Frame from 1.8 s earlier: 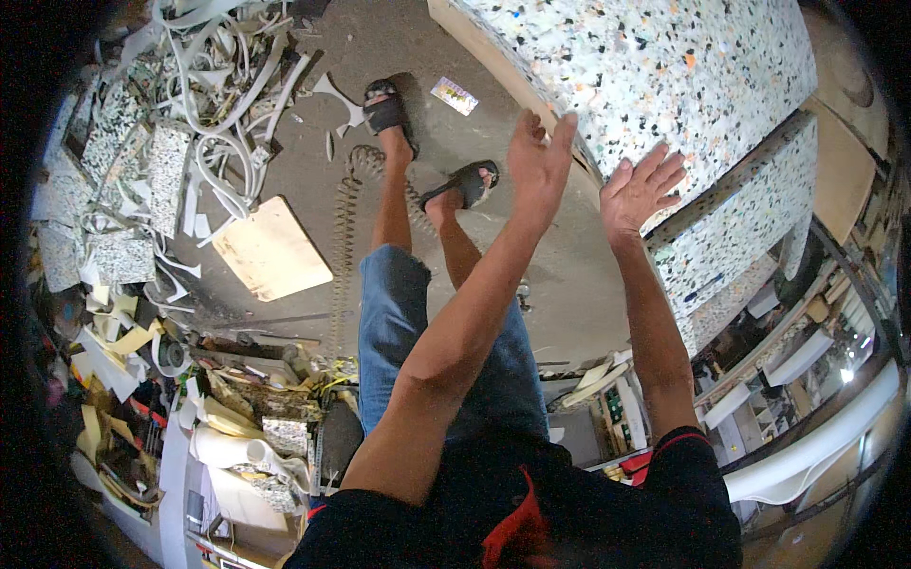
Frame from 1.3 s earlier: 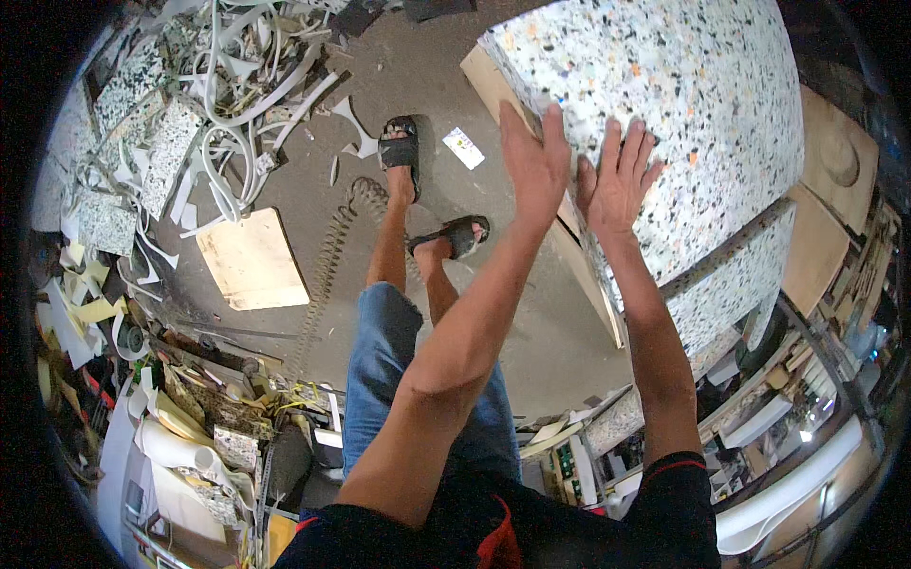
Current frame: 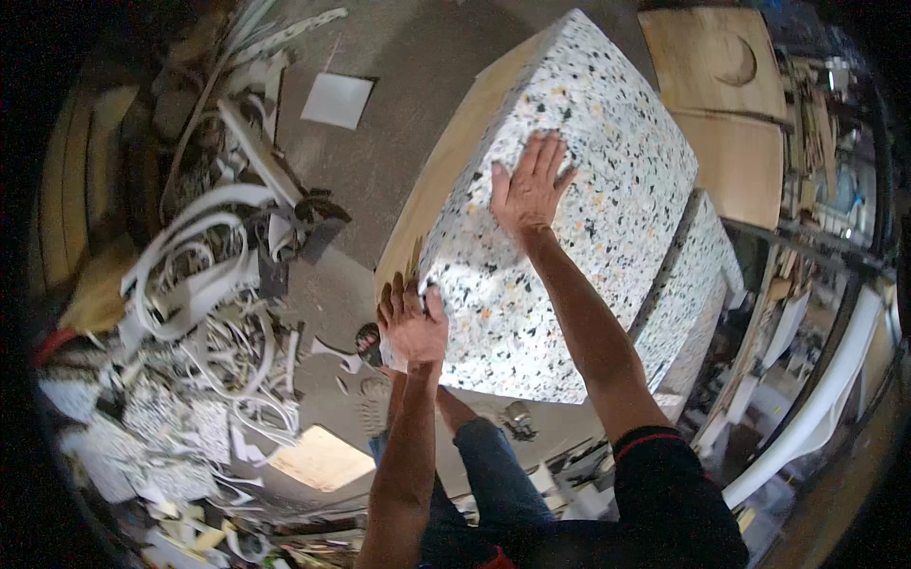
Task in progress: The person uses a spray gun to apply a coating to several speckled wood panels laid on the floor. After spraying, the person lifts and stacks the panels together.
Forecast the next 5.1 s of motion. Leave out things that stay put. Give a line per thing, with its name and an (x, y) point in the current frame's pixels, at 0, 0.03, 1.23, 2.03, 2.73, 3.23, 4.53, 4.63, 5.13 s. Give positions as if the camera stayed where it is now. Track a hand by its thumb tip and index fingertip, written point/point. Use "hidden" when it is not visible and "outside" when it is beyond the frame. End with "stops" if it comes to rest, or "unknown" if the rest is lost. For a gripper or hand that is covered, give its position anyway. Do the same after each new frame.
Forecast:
left hand: (432, 289)/(405, 281) (431, 292)/(404, 285) (480, 169)/(426, 143) (407, 168)/(383, 138) (464, 159)/(433, 115) (471, 326)/(481, 288) (483, 239)/(456, 190) (484, 241)/(453, 191) (520, 163)/(499, 113)
right hand: (490, 180)/(533, 144) (495, 166)/(541, 135) (546, 44)/(570, 15) (628, 209)/(648, 215) (543, 347)/(569, 341) (528, 365)/(567, 362) (532, 342)/(572, 332) (534, 342)/(573, 331) (551, 181)/(573, 152)

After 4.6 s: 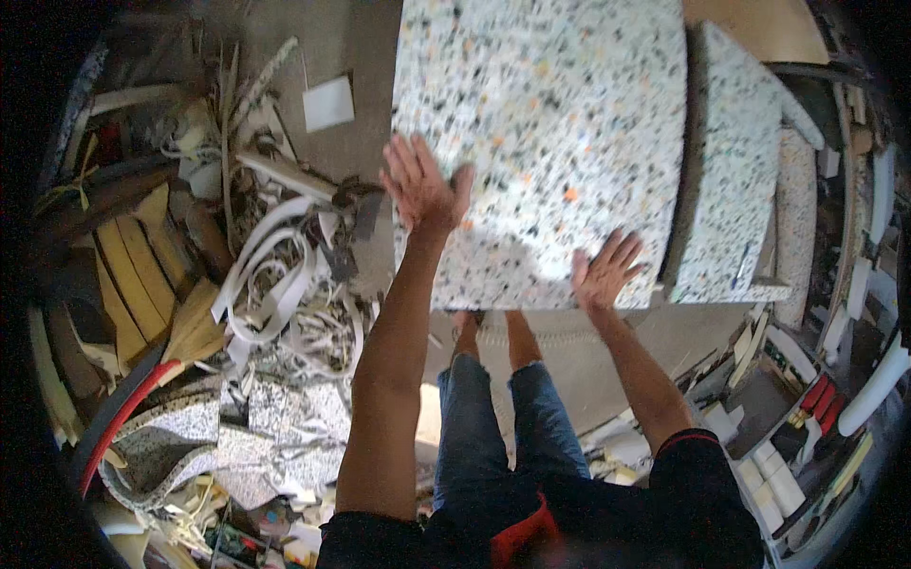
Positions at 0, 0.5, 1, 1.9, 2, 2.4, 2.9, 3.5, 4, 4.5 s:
left hand: (466, 165)/(412, 135) (467, 80)/(422, 50) (457, 44)/(418, 18) (435, 41)/(397, 16) (435, 38)/(396, 15) (425, 30)/(388, 7) (496, 228)/(483, 184) (502, 264)/(495, 220) (511, 269)/(501, 225) (517, 267)/(514, 226)
right hand: (577, 252)/(620, 231) (502, 81)/(514, 43) outside outside (620, 26)/(651, 26) (585, 239)/(628, 221) (584, 243)/(624, 232) (594, 260)/(637, 256) (583, 245)/(618, 221) (584, 231)/(609, 217)

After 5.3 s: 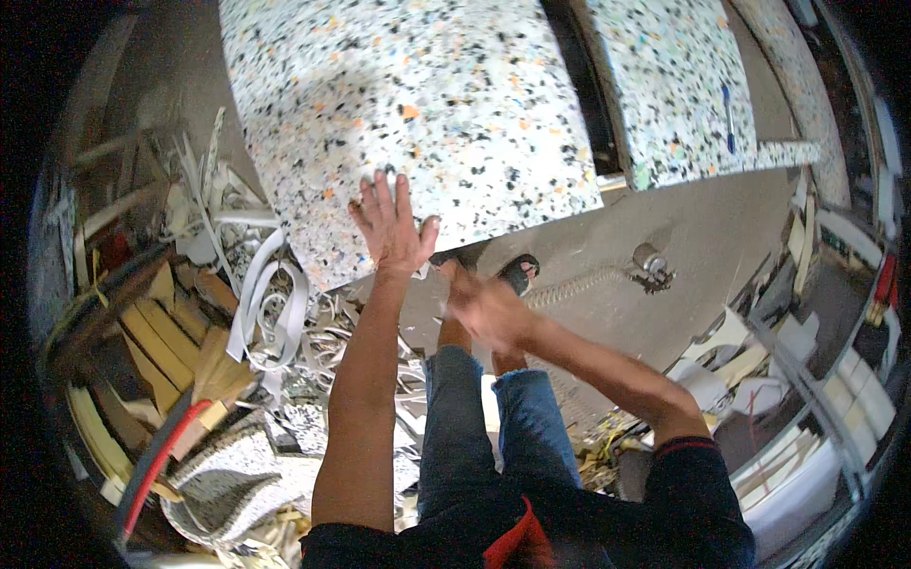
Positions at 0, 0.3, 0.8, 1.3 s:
left hand: (433, 217)/(397, 177) (418, 217)/(367, 185) (344, 192)/(289, 192) (343, 181)/(295, 175)
right hand: (452, 304)/(449, 287) (500, 151)/(543, 98) (508, 148)/(544, 100) (505, 159)/(542, 112)

